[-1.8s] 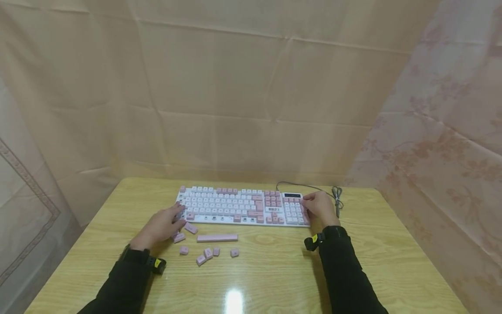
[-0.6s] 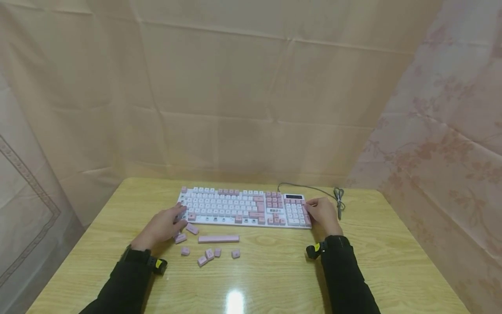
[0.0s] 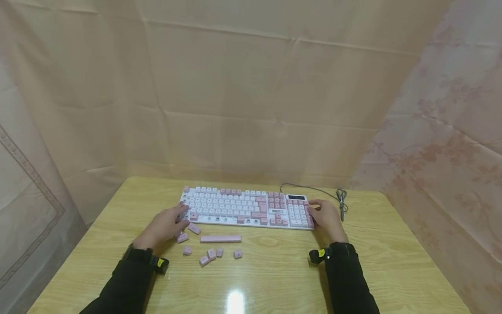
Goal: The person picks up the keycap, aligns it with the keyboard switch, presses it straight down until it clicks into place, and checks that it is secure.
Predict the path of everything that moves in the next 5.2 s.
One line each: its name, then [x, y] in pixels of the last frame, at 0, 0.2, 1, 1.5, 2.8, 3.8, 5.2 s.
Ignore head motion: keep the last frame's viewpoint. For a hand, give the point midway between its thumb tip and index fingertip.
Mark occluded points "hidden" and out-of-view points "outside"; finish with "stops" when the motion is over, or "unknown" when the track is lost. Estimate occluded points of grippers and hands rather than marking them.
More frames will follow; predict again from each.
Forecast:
left hand: [191, 214] [190, 214] [190, 215] [190, 215] [198, 220] [196, 223] [195, 223]
right hand: [309, 206] [308, 206] [305, 204] [287, 200] [253, 228] [238, 256] [236, 257]

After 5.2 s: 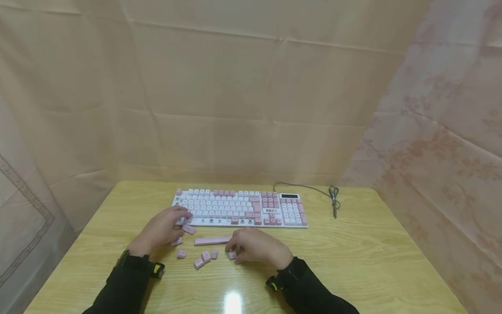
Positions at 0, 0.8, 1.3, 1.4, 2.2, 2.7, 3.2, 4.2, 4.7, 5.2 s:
small pink keycap: [232, 256] [232, 255] [233, 255] [233, 255] [234, 253] [233, 253] [234, 244] [247, 219] stops
right hand: [231, 258] [231, 259] [231, 260] [231, 260] [232, 258] [232, 256] [232, 245] [245, 221] stops

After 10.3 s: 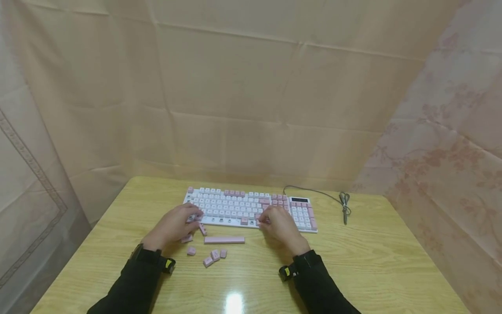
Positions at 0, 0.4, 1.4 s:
right hand: [260, 224] [260, 223] [249, 220]

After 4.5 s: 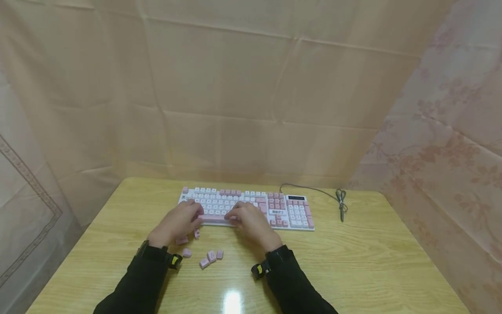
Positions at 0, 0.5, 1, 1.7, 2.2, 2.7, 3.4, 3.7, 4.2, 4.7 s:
left hand: [204, 219] [204, 219] [205, 219] [204, 220] [205, 220] [204, 220] [201, 214] [198, 212] stops
right hand: [228, 220] [228, 219] [228, 220] [225, 221] [223, 224] [223, 224] [224, 225] [225, 225] [221, 232] [221, 251]

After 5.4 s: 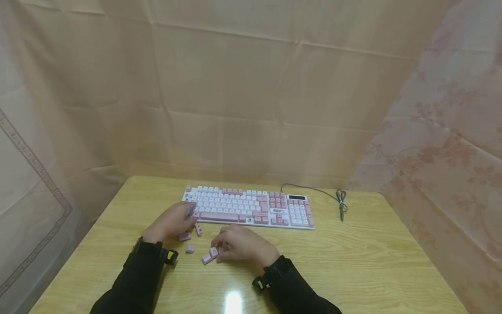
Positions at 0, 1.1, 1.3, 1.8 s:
small pink keycap: [207, 259] [207, 259] [209, 253] [228, 229]
right hand: [215, 254] [208, 260] [209, 253] [226, 232]

